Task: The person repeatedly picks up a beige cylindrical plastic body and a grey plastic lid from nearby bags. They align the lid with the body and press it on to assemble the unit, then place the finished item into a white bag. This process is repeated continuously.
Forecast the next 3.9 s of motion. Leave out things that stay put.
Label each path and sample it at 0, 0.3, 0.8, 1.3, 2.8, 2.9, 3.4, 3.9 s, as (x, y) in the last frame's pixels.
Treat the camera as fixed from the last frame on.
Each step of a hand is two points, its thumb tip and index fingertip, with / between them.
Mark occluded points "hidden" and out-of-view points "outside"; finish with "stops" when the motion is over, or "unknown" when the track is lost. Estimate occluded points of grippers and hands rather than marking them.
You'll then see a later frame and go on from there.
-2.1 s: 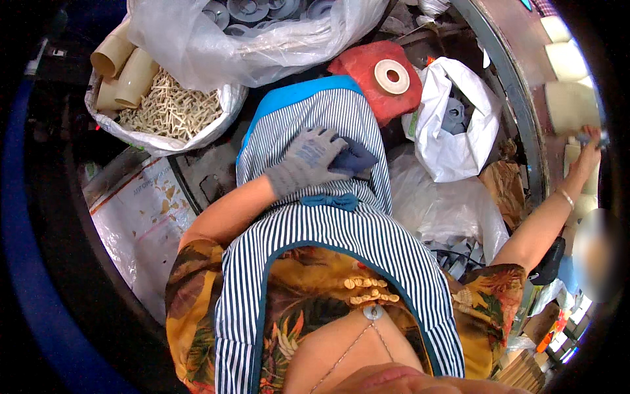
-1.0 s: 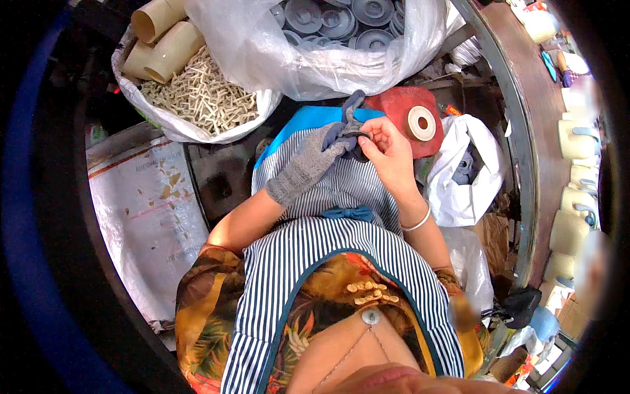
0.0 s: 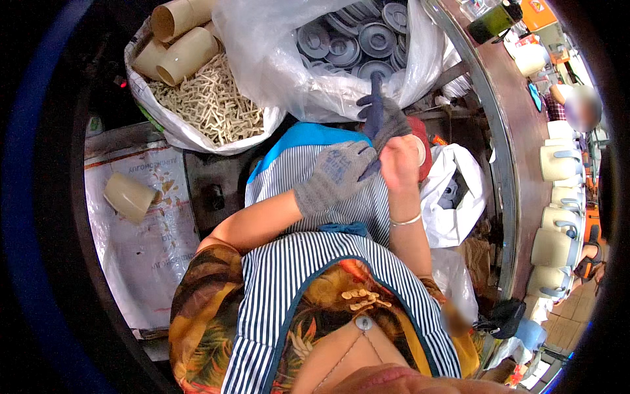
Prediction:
left hand: (372, 174)/(369, 156) (362, 183)/(362, 165) (361, 206)/(357, 187) (360, 156)/(357, 129) (376, 175)/(383, 152) (383, 144)/(391, 120) (400, 192)/(413, 171) (380, 198)/(389, 185)
right hand: (388, 135)/(387, 106) (364, 129)/(353, 121) (371, 127)/(365, 108) (351, 142)/(352, 122) (361, 82)/(373, 67) (368, 80)/(386, 68) (382, 81)/(383, 58) (474, 109)/(451, 67)

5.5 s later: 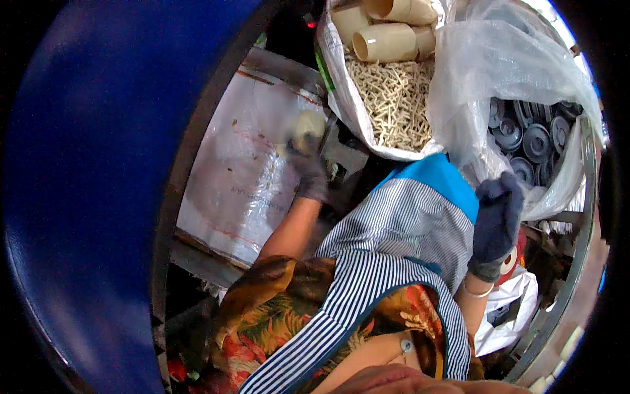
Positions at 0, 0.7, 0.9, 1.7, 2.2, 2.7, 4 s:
beige plastic jug body: (308, 132) (492, 203) (511, 219) (498, 211) (479, 226) (438, 236) (423, 225)
thin cream plastic sprue: hidden (487, 179) (492, 197) (497, 187) hidden hidden hidden
left hand: (319, 144)/(311, 139) (384, 176)/(385, 155) (455, 237)/(488, 218) (516, 182)/(512, 182) (425, 150)/(430, 135) (462, 205)/(467, 209) (442, 151)/(459, 168)
right hand: (512, 197)/(496, 168) (447, 226)/(515, 178) (463, 242)/(519, 195) (455, 243)/(505, 201) (463, 261)/(507, 199) (397, 369)/(400, 371) (439, 347)/(436, 339)

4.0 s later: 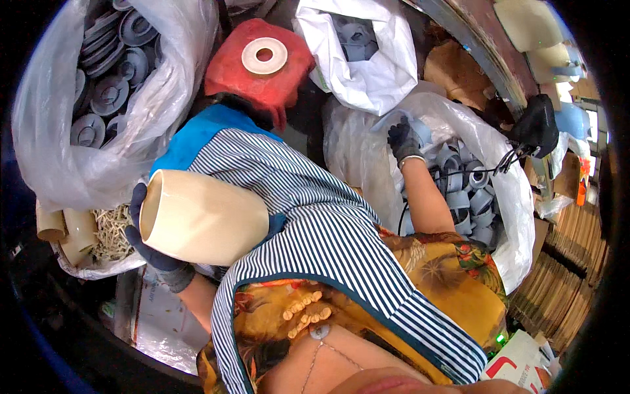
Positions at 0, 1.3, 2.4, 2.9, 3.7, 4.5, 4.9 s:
beige plastic jug body: (204, 219) (222, 195) (213, 209) (213, 82) (208, 51) (179, 203) (155, 207)
grey jug top with handle: (413, 130) (163, 138) (165, 169) (185, 10) outside (157, 254) (144, 264)
cream ring-shaped tool: (264, 56) (264, 56) (262, 55) (332, 49) (331, 34) hidden hidden
left hand: (121, 231)/(137, 188) (150, 174)/(169, 146) (155, 184)/(155, 172) (216, 50)/(152, 15) outside (143, 258)/(143, 243) (141, 270)/(130, 262)
right hand: (404, 117)/(394, 120) (189, 103)/(189, 108) (258, 72)/(257, 49) (345, 28)/(336, 25) (338, 13)/(338, 6) (167, 46)/(160, 40) (182, 81)/(157, 71)

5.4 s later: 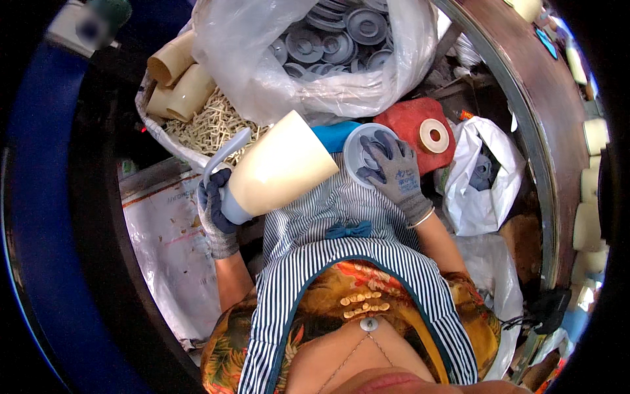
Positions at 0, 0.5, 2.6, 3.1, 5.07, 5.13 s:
beige plastic jug body: (282, 165) (300, 185) hidden hidden hidden hidden
beige plastic jug body: hidden (170, 196) (224, 239) (266, 197) (306, 198) (310, 198)
round grey base lid: (369, 155) (357, 163) hidden hidden hidden hidden
left hand: (210, 183)/(221, 175) (222, 174)/(237, 174) (216, 228)/(208, 221) (243, 188)/(244, 165) (279, 132)/(309, 131) (284, 131)/(315, 131)
right hand: (368, 176)/(369, 141) (369, 162)/(367, 126) unknown

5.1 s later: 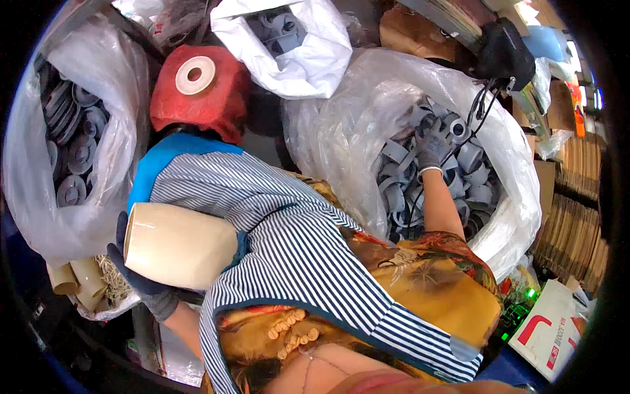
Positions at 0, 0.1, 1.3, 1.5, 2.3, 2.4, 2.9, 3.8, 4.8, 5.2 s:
beige plastic jug body: (181, 245) (181, 243) (187, 225) (191, 221) (178, 227) (182, 224) (192, 222) (180, 99) (114, 223) (124, 225)
grey jug top with handle: hidden hidden (297, 56) (148, 149) (138, 178) (141, 177) (148, 183) (165, 53) (109, 283) (130, 281)
left hand: (111, 247)/(123, 214) (110, 245)/(124, 211) (134, 216)/(137, 191) (144, 212)/(146, 188) (136, 205)/(127, 179) (156, 206)/(130, 184) (137, 200)/(142, 183) (192, 75)/(145, 47) (101, 284)/(92, 271) (120, 288)/(117, 277)
right hand: (417, 133)/(439, 118) (418, 139)/(440, 123) (334, 68)/(331, 55) (166, 112)/(160, 103) (139, 139)/(150, 147) (140, 141)/(151, 146) (157, 151)/(159, 138) unknown

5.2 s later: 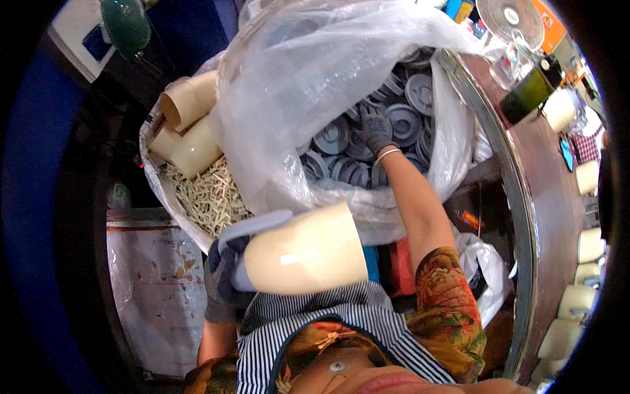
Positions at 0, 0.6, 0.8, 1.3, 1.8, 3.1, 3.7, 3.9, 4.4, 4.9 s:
beige plastic jug body: (305, 251) (291, 267) (295, 275) (316, 308) (342, 313) hidden hidden hidden hidden hidden
grey jug top with handle: (241, 264) (226, 281) (229, 291) (247, 295) (277, 330) hidden hidden hidden hidden hidden
grey jug top with handle: hidden hidden hidden hidden hidden hidden hidden (442, 348) (365, 285) (447, 240)
round grey base lid: hidden (381, 278) (386, 274) (378, 308) (397, 308) hidden hidden hidden hidden hidden
left hand: (227, 252)/(235, 241) (207, 265)/(223, 255) (211, 271)/(229, 265) (241, 266)/(263, 268) (281, 327)/(293, 312) (379, 270)/(390, 244) (363, 293)/(378, 274) (384, 321)/(401, 293) (337, 248)/(376, 263) (350, 265)/(364, 253)
right hand: (357, 132)/(363, 109) (374, 306)/(380, 279) (380, 290)/(387, 267) (381, 317)/(393, 287) (380, 295)/(379, 273) (436, 376)/(438, 373) (422, 379)/(448, 371) (429, 365)/(459, 339) (427, 323)/(416, 299) (440, 269)/(444, 261)

